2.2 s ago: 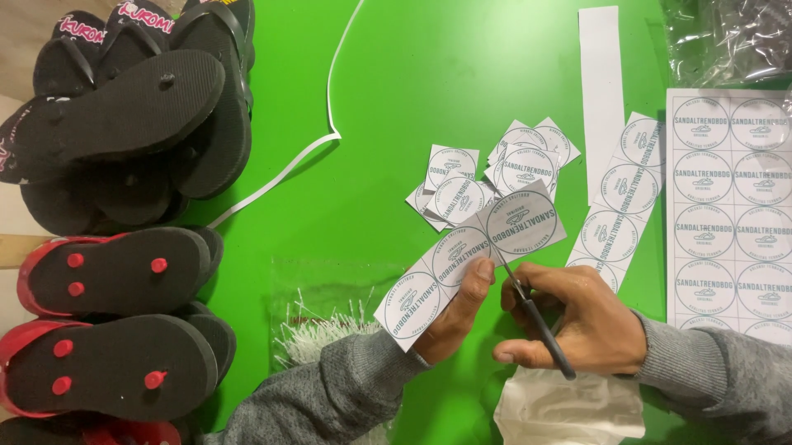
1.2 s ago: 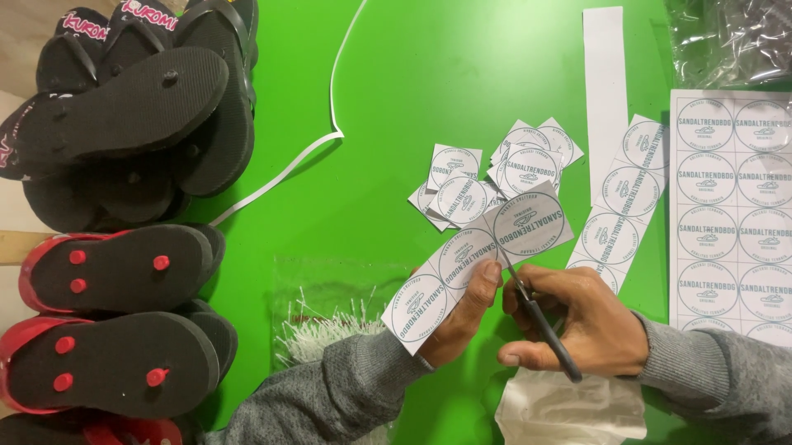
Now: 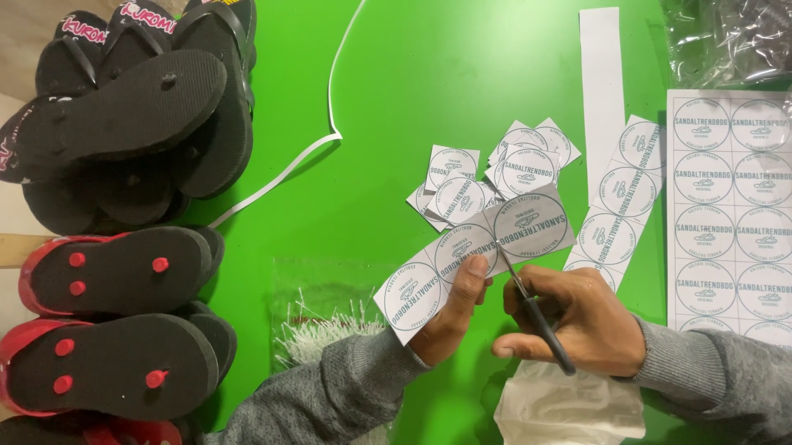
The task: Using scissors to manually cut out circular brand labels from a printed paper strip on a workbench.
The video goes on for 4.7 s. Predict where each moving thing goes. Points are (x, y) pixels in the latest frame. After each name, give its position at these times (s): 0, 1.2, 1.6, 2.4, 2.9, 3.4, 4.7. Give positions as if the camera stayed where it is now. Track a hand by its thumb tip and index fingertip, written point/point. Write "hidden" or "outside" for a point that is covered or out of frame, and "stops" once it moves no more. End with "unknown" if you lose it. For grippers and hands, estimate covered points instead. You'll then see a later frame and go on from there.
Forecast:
short printed label strip: (464, 255) (481, 269) (481, 269) (485, 271) (487, 272) (474, 294) (473, 297)
square paper brand label: hidden hidden hidden (548, 236) (550, 234) (551, 230) (545, 158)
left hand: (480, 258)/(497, 266) (503, 278)/(524, 256) (503, 277)/(522, 262) (507, 282)/(486, 312) (508, 285)/(490, 312) stops
right hand: (495, 355)/(526, 322) (505, 358)/(523, 319) (503, 356)/(535, 324) (503, 355)/(541, 323) (503, 352)/(542, 319) (505, 350)/(540, 318) (503, 346)/(538, 313)

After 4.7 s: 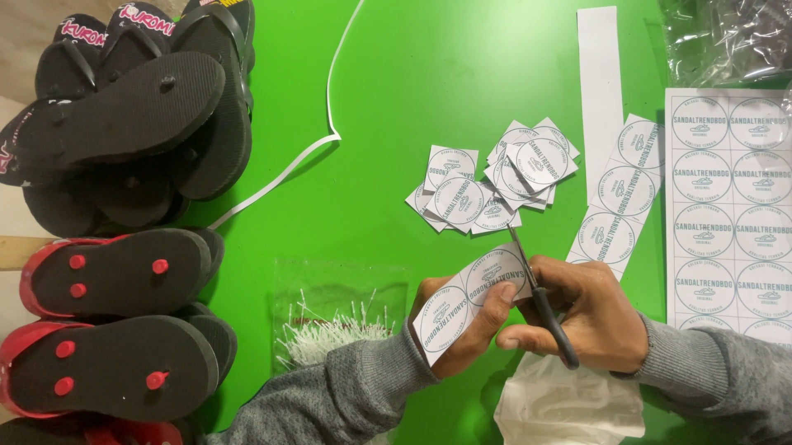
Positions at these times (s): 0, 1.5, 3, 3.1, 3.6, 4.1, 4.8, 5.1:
black-handled scissors: (542, 300) (530, 310) stops
short printed label strip: (471, 297) (475, 226) (489, 238) (489, 238) (484, 235) (495, 242) (501, 248) (501, 249)
left hand: (508, 290)/(492, 316) (472, 256)/(478, 271) (488, 268)/(490, 282) (488, 268)/(490, 282) (468, 257)/(471, 298) (479, 262)/(471, 286) (485, 265)/(474, 294) (487, 267)/(473, 297)
right hand: (502, 346)/(537, 313) (493, 359)/(513, 318) (498, 364)/(524, 326) stops

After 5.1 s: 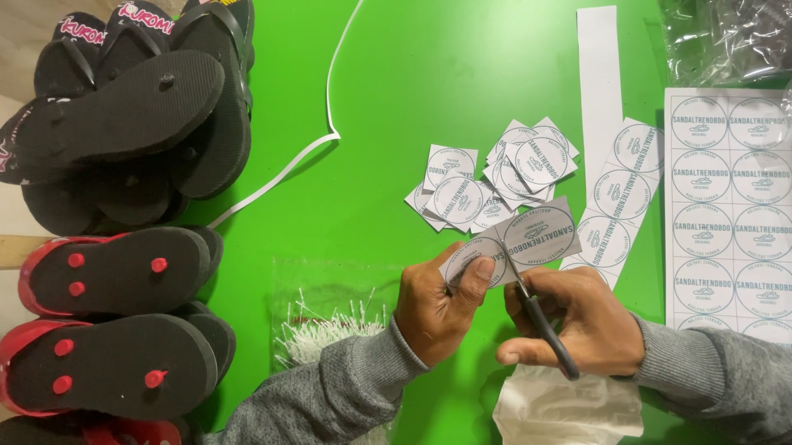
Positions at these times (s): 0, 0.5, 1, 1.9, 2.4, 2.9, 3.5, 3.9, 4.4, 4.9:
black-handled scissors: (535, 311) (532, 308) (534, 311) (536, 310) (535, 307) (536, 306) (538, 306) (538, 305) (537, 303) (558, 276)
short printed label strip: (501, 248) (496, 248) (500, 257) (497, 267) (490, 273) (491, 276) (494, 278) (495, 279) (495, 279) (492, 273)
square paper brand label: hidden hidden hidden (539, 241) (541, 238) (544, 238) (543, 235) (543, 236) (545, 162) (545, 162)
left hand: (487, 266)/(473, 296) (476, 263)/(480, 275) (485, 262)/(475, 284) (491, 267)/(477, 288) (492, 268)/(481, 290) (497, 271)/(484, 291) (501, 275)/(486, 293) (500, 275)/(484, 293) (499, 276)/(486, 293) (502, 272)/(496, 281)
right hand: (500, 361)/(527, 328) (496, 355)/(533, 326) (498, 362)/(528, 331) (500, 361)/(525, 322) (499, 359)/(534, 326) (501, 360)/(538, 325) (501, 357)/(544, 322) (503, 356)/(539, 321) (502, 353)/(536, 315) (513, 299)/(525, 279)

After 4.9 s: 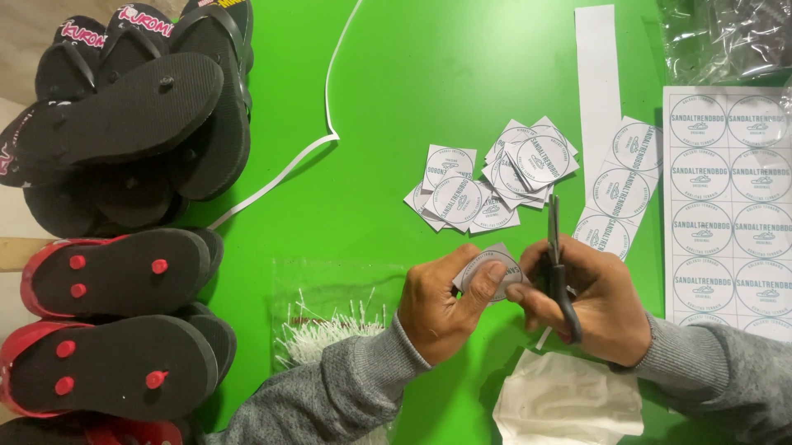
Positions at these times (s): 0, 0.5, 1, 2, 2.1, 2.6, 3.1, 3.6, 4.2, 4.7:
black-handled scissors: (557, 274) (605, 189) (682, 140) (715, 156) (708, 168) (686, 181) (725, 141) (661, 156) (542, 298) (534, 298)
short printed label strip: (490, 272) (527, 188) (502, 192) stops
long printed label strip: (611, 215) (611, 215) (611, 215) (603, 241) (591, 238) (548, 264) (545, 232) (481, 254) (413, 245) (445, 267)
left hand: (500, 272)/(494, 280) (502, 267)/(487, 280) (503, 274)/(489, 280) (523, 309)/(509, 253) (528, 323)/(522, 250) (470, 264)/(488, 255) (448, 257)/(471, 237) (522, 312)/(501, 228) (449, 233)/(451, 277) (478, 266)/(483, 290)
right hand: (512, 298)/(524, 278) (549, 218)/(569, 200) (642, 189)/(670, 131) (674, 212)/(687, 180) (654, 229)/(677, 193) (642, 244)/(655, 202) (648, 189)/(678, 160) (594, 209)/(624, 183) (507, 346)/(513, 305) (505, 352)/(509, 303)

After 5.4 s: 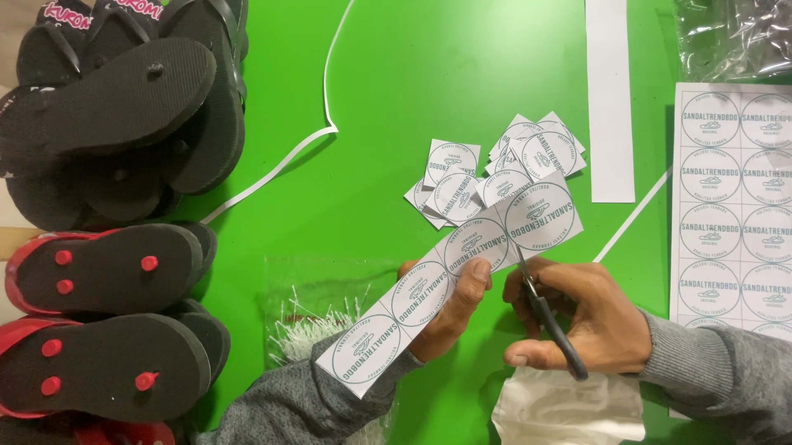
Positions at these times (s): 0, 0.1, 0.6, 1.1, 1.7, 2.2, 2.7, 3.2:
left hand: (486, 267)/(487, 288) (484, 269)/(485, 276) (485, 266)/(467, 296) (486, 266)/(472, 295) (486, 266)/(473, 291) (496, 272)/(478, 301) stops
right hand: (509, 363)/(513, 311) (509, 361)/(512, 309) (511, 362)/(520, 318) (510, 360)/(537, 322) (507, 357)/(516, 312) (511, 358)/(533, 320) stops

